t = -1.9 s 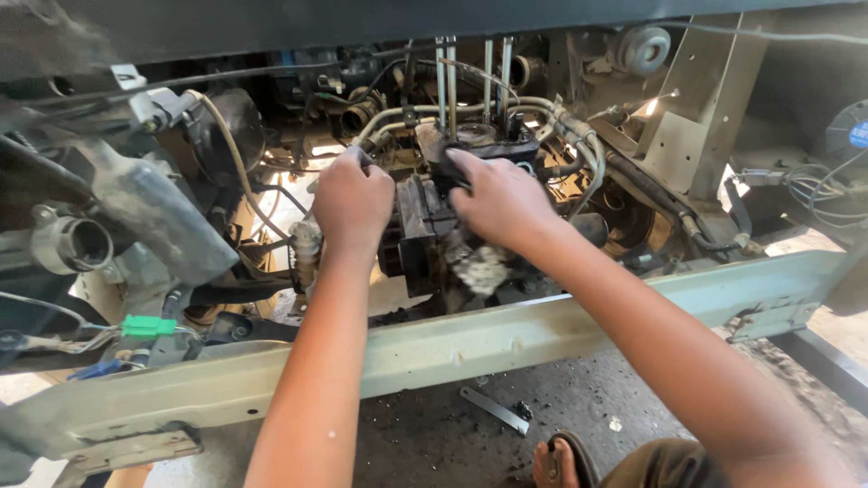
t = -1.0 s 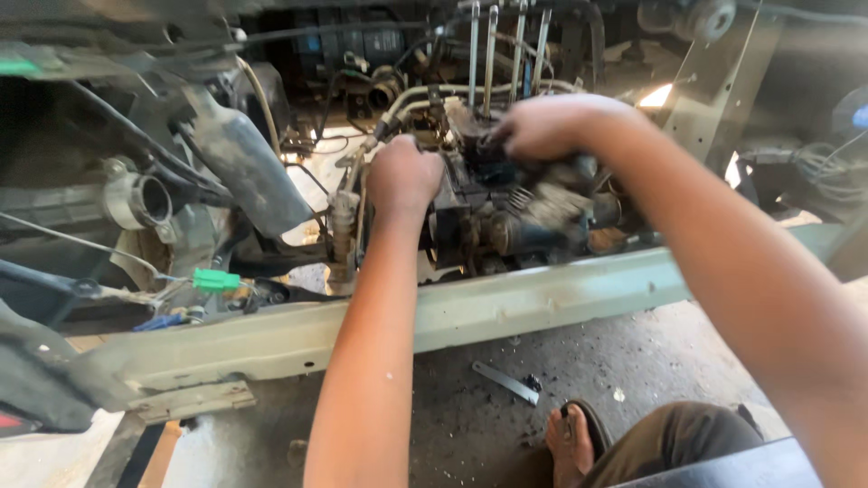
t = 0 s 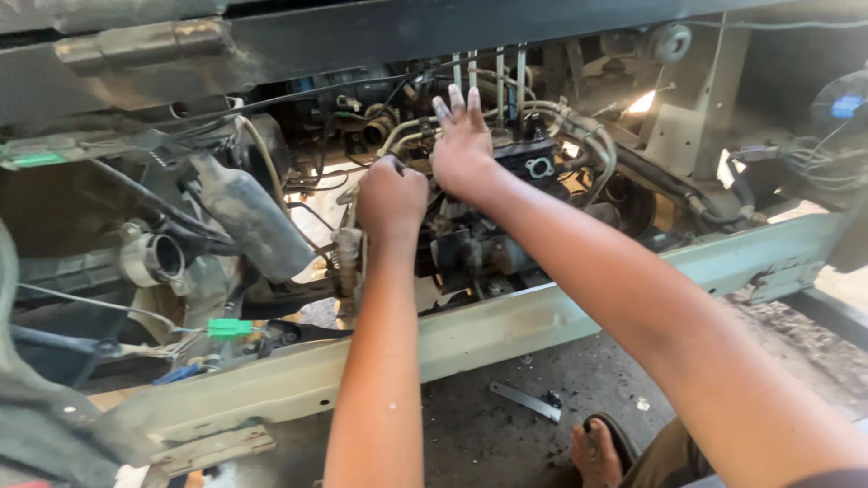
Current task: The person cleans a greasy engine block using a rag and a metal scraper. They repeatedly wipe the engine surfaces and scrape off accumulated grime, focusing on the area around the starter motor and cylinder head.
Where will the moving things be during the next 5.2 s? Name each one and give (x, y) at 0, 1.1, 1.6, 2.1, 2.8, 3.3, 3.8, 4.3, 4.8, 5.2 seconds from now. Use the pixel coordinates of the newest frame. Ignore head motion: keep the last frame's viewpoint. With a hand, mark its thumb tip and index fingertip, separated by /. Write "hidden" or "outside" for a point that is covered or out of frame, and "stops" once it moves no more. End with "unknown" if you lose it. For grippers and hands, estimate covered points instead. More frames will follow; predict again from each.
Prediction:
black and grey striped rag: (454, 201) (454, 211) (449, 213) (445, 204) (561, 155) (530, 218) (500, 227) (451, 189) (472, 196) (501, 201)
left hand: (405, 171)/(405, 176) (404, 172)/(399, 178) (406, 177)/(400, 182) (406, 177)/(401, 181) (407, 173)/(401, 180) (484, 159)/(489, 156) (484, 174)/(483, 158) (424, 107)/(420, 101) (466, 113)/(455, 107) (444, 147)/(454, 120)
right hand: (446, 157)/(452, 138) (450, 177)/(451, 154) (449, 174)/(450, 143) (446, 166)/(450, 151) (575, 91)/(562, 102) (531, 143)/(508, 149) (540, 184)/(511, 171) (556, 260)/(519, 257) (522, 175)/(518, 161) (535, 150)/(532, 144)

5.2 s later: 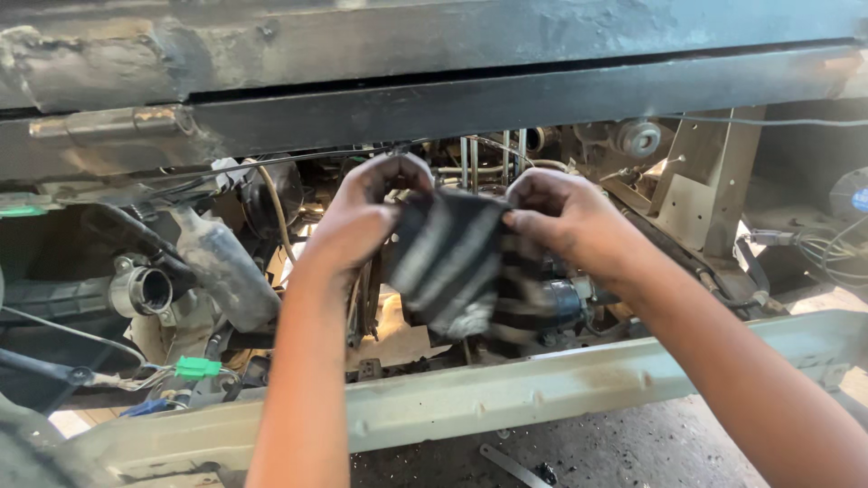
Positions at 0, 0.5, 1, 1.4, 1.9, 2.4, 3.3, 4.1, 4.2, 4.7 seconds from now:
black and grey striped rag: (468, 268) (488, 293) (515, 269) (547, 272) (498, 238) (520, 236) (529, 247) (404, 192) (412, 205) (438, 188)
left hand: (415, 212)/(427, 188) (468, 238)/(464, 236) (482, 194)/(463, 202) (518, 220)/(508, 213) (476, 178)/(459, 159) (488, 185)/(490, 156) (519, 215)/(501, 174) (419, 180)/(404, 180) (423, 178)/(413, 179) (444, 191)/(445, 180)
right hand: (503, 222)/(503, 215) (495, 243)/(489, 235) (510, 209)/(512, 207) (525, 199)/(523, 201) (507, 213)/(497, 183) (503, 207)/(500, 170) (520, 205)/(539, 181) (598, 181)/(606, 178) (585, 192)/(594, 188) (550, 162)/(553, 149)

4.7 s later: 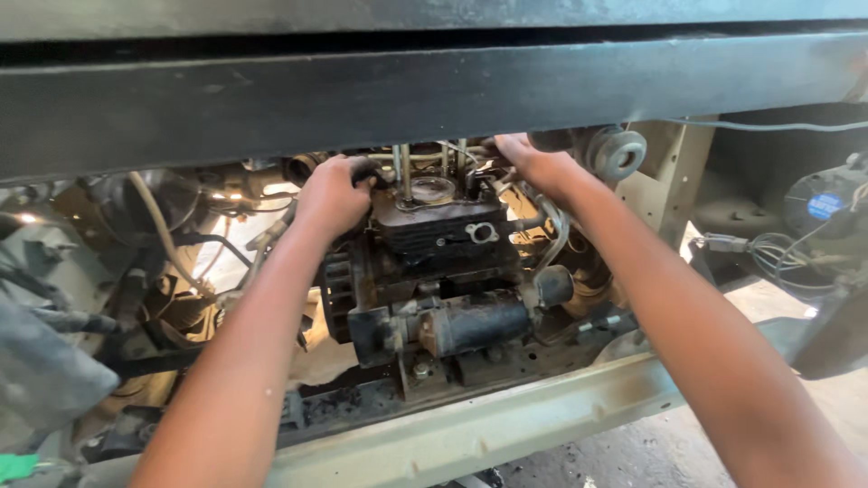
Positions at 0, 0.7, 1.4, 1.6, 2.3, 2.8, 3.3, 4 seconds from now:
black and grey striped rag: (364, 176) (344, 213) (342, 222) (342, 207) (341, 210) (350, 225) (342, 206) (426, 193)
left hand: (371, 181)/(372, 165) (357, 185)/(373, 175) (350, 196)/(378, 187) (349, 179)/(355, 160) (365, 190)/(374, 181) (384, 191)/(388, 186) (354, 193)/(350, 188) (429, 190)/(423, 180)
right hand: (499, 144)/(502, 126) (504, 147)/(505, 148) (499, 152)/(500, 151) stops

